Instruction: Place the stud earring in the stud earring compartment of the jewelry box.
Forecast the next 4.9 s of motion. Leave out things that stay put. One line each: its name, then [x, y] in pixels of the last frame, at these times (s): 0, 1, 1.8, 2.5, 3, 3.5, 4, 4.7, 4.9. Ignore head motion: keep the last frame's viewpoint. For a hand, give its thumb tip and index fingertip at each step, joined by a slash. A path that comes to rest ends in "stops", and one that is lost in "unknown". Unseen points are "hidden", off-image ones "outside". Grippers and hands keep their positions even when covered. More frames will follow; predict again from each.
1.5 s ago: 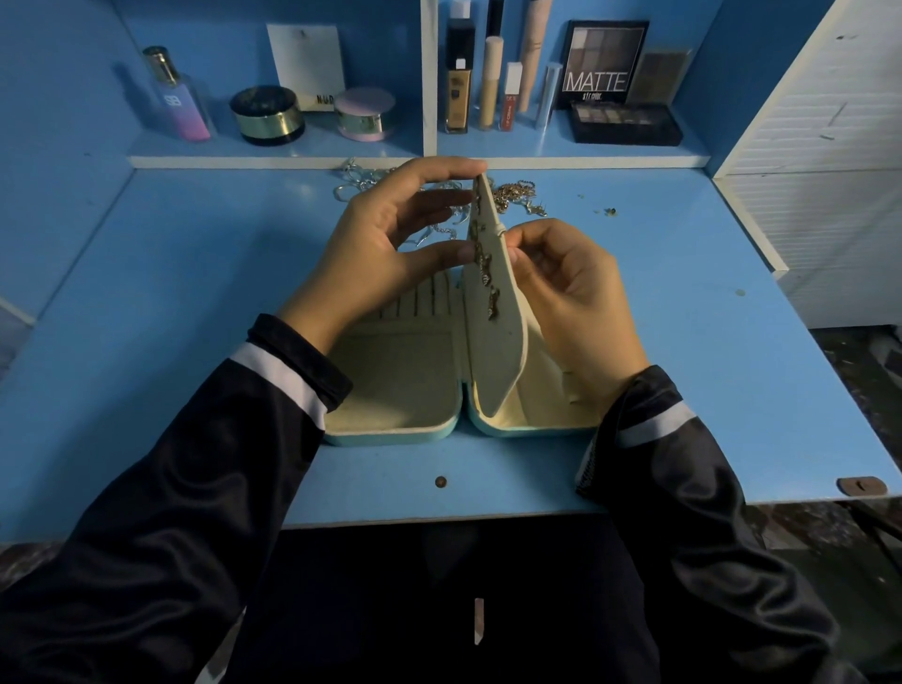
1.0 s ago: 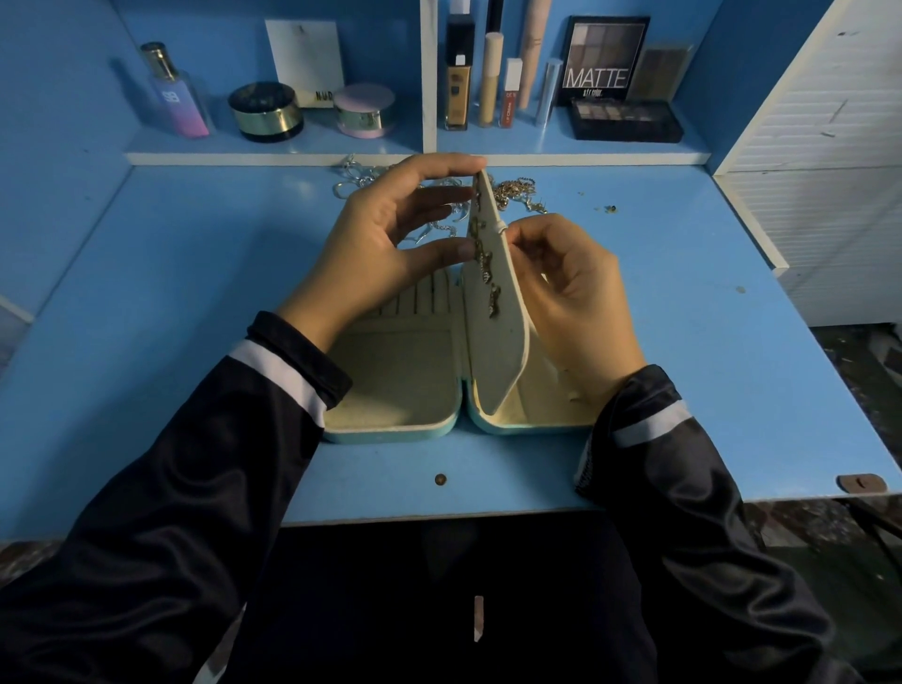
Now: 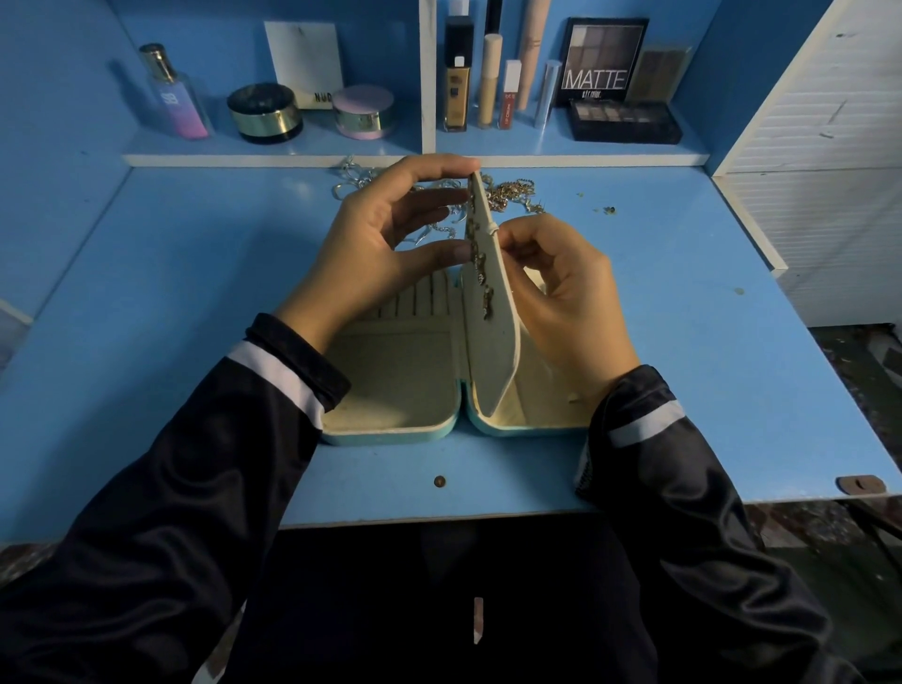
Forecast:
cream earring panel of the jewelry box: [490, 296] [490, 298] [515, 303] [538, 343] stops
green gem stud earring: hidden hidden [500, 254] [519, 283] [530, 299] stops
left hand: [476, 244]/[467, 168] [480, 243]/[469, 169] [502, 257]/[514, 171] [535, 281]/[565, 236] [533, 271]/[561, 256] [533, 197]/[539, 190] [536, 197]/[544, 193] [537, 199]/[532, 196] [538, 189]/[530, 189]
right hand: [493, 252]/[488, 247] [494, 251]/[488, 246] [564, 220]/[553, 205] [588, 279]/[579, 251] [586, 284]/[575, 268] [625, 222]/[620, 216] [633, 213]/[627, 202] [626, 208]/[622, 202] [618, 206]/[615, 202]

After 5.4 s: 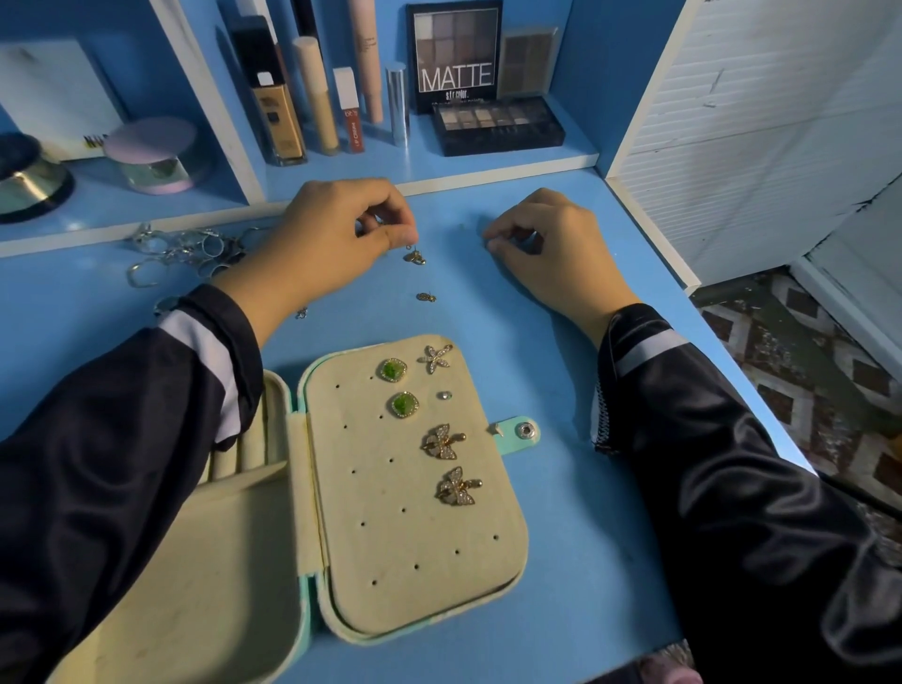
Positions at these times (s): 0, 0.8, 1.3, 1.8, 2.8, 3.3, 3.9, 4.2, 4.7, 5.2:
cream earring panel of the jewelry box: [413, 482] [413, 482] [413, 482] [413, 482] [413, 482] [413, 482] [413, 482] [413, 482] [426, 511] [409, 488]
silver flower stud earring: [411, 247] [408, 236] [414, 226] [415, 225] [408, 217] [388, 267] [399, 411] [425, 469] [445, 512] [456, 569]
small earring back: [499, 241] [499, 241] [499, 241] [495, 240] [513, 219] [505, 265] [495, 397] [503, 455] [518, 510] [500, 515]
left hand: [409, 233]/[407, 228] [395, 224]/[403, 219] [402, 222]/[407, 213] [401, 220]/[406, 213] [394, 216]/[401, 207] [374, 266]/[381, 252] [394, 414]/[399, 401] [414, 472]/[422, 457] [430, 506]/[434, 509] [446, 549]/[459, 561]
right hand: [499, 241]/[489, 236] [520, 234]/[497, 233] [519, 233]/[497, 231] [516, 239]/[495, 238] [530, 221]/[516, 224] [515, 254]/[505, 267] [513, 380]/[498, 392] [521, 441]/[509, 449] [526, 481]/[517, 497] [511, 491]/[499, 486]

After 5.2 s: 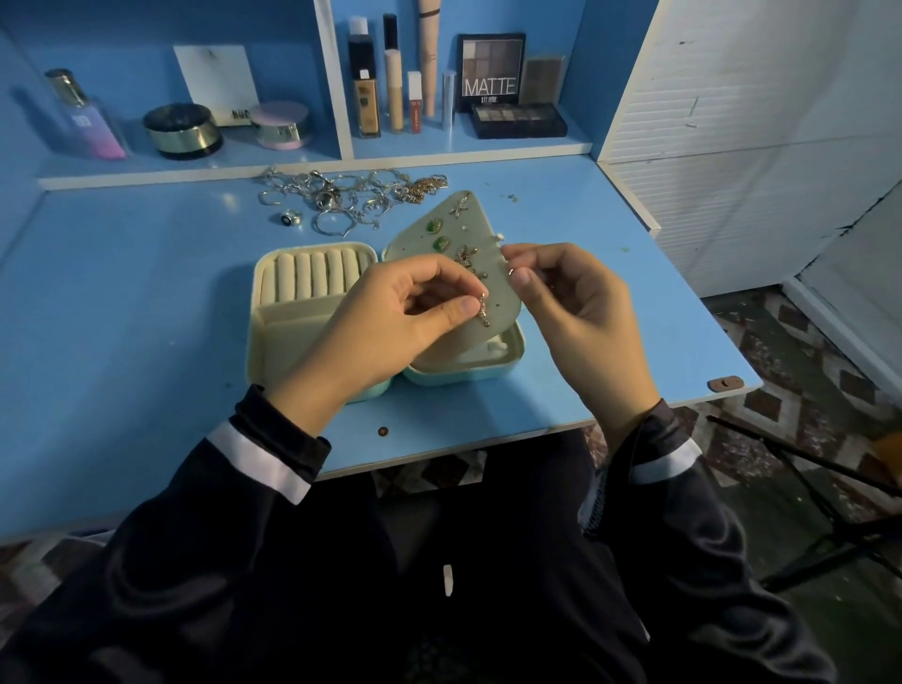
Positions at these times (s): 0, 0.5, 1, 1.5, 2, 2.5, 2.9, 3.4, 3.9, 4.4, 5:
cream earring panel of the jewelry box: [458, 275] [453, 272] [449, 271] [437, 261] [409, 247] [394, 253] stops
silver flower stud earring: [483, 310] [488, 308] [484, 305] [465, 302] [417, 283] hidden hidden hidden hidden hidden hidden
small earring back: [510, 269] [505, 265] [507, 264] [498, 257] [462, 260] [429, 276] [420, 276] [420, 273] [418, 273] [417, 274] hidden
left hand: [477, 307]/[487, 294] [484, 299]/[493, 289] [474, 291]/[481, 285] [480, 319]/[463, 278] [427, 298]/[408, 261] [405, 305]/[380, 260] [402, 305]/[380, 260] [402, 304]/[377, 261] [399, 304]/[379, 267] [399, 304]/[379, 271] [398, 301]/[383, 273]
right hand: [516, 271]/[510, 274] [514, 267]/[507, 268] [518, 270]/[507, 269] [504, 261]/[494, 264] [466, 269]/[463, 262] [433, 288]/[435, 272] [428, 287]/[417, 277] stops

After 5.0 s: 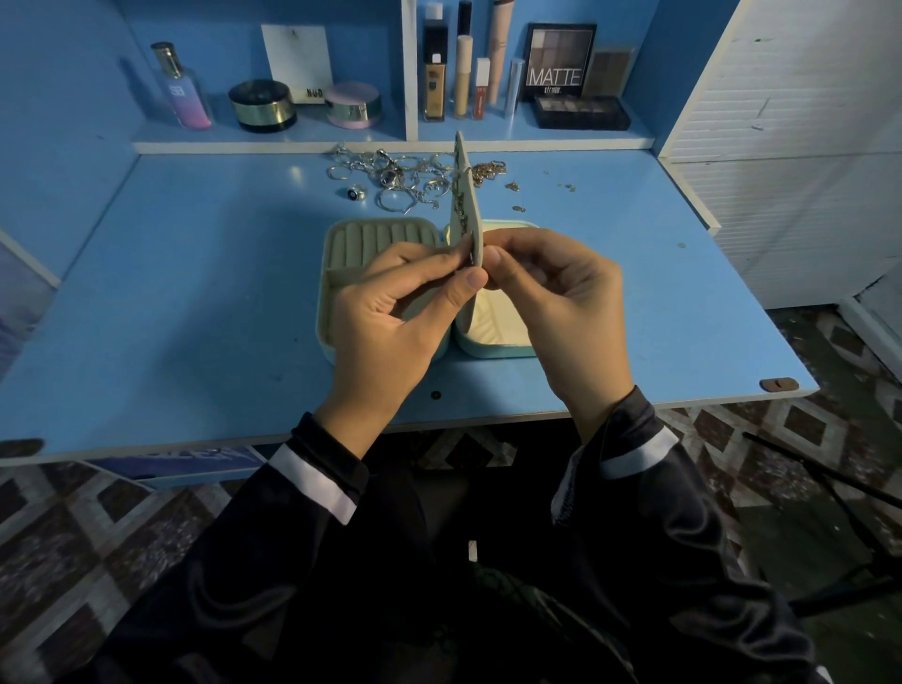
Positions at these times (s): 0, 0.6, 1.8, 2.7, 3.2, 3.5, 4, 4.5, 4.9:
cream earring panel of the jewelry box: [467, 223] [465, 223] [468, 224] [500, 239] [515, 271] [511, 284] stops
left hand: [467, 269]/[453, 243] [467, 269]/[450, 235] [472, 274]/[453, 235] [488, 244]/[483, 209] [527, 277]/[513, 226] [527, 291]/[514, 238] [515, 226]/[514, 226] [504, 177]/[507, 168] [508, 178]/[514, 173]
right hand: [490, 256]/[485, 243] [486, 255]/[484, 245] [486, 258]/[485, 248] [539, 217]/[524, 191] [581, 271]/[561, 245] [564, 303]/[557, 270] [574, 263]/[570, 269] [590, 191]/[583, 186] [586, 188]/[581, 184]

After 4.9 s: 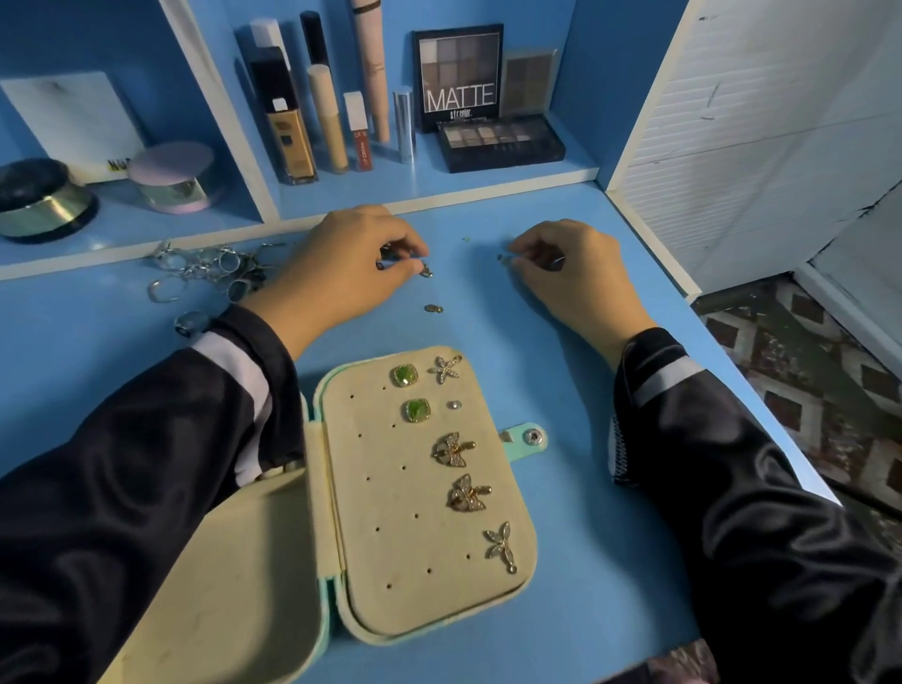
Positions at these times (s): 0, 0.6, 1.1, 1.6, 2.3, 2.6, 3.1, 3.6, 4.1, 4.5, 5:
tiny stud earring: hidden [422, 266] [419, 251] [417, 235] [410, 231] [407, 231] [396, 274] [368, 353] [364, 367] [368, 376] [371, 387]
small earring back: [502, 257] [502, 257] [501, 257] [502, 256] [509, 250] [528, 241] [513, 277] [455, 349] [457, 339] [457, 329] [454, 327]
left hand: [414, 260]/[422, 250] [411, 262]/[421, 256] [406, 239]/[404, 239] [409, 239]/[417, 227] [403, 223]/[409, 224] [393, 226]/[408, 222] [388, 275]/[387, 262] [357, 350]/[364, 346] [348, 363]/[359, 355] [355, 370]/[365, 375] [353, 377]/[371, 386]
right hand: [521, 259]/[514, 252] [518, 261]/[508, 259] [523, 260]/[506, 258] [520, 261]/[506, 259] [522, 253]/[513, 256] [533, 242]/[529, 245] [518, 276]/[514, 282] [465, 348]/[455, 357] [464, 342]/[459, 346] [461, 334]/[455, 337] [456, 332]/[452, 332]

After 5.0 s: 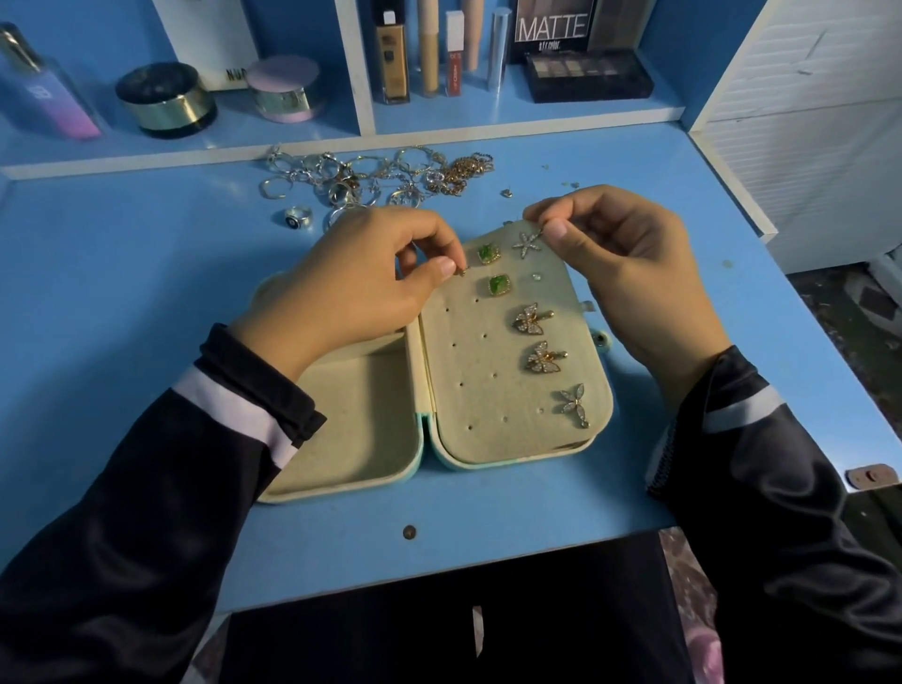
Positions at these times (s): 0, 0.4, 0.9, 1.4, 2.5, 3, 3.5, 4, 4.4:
cream earring panel of the jewelry box: [513, 346] [512, 345] [513, 345] [512, 344] [508, 331] [478, 317] [459, 314] [446, 316] [445, 314]
tiny stud earring: [462, 272] [461, 271] [467, 290] [463, 267] [459, 254] hidden hidden hidden hidden
small earring back: [543, 224] [544, 223] [546, 225] [545, 222] [542, 200] hidden hidden hidden hidden
left hand: [447, 262]/[463, 270] [446, 265]/[460, 270] [458, 286]/[467, 287] [450, 261]/[462, 268] [449, 251]/[467, 210] [425, 246]/[430, 203] [418, 234]/[416, 142] [415, 236]/[400, 145] [411, 231]/[399, 140]
right hand: [545, 228]/[543, 225] [546, 228]/[544, 225] [549, 228]/[547, 225] [549, 228]/[545, 225] [543, 205]/[539, 201] [491, 202]/[496, 203] [455, 213]/[460, 204] [447, 220]/[444, 213] [438, 244]/[437, 236]

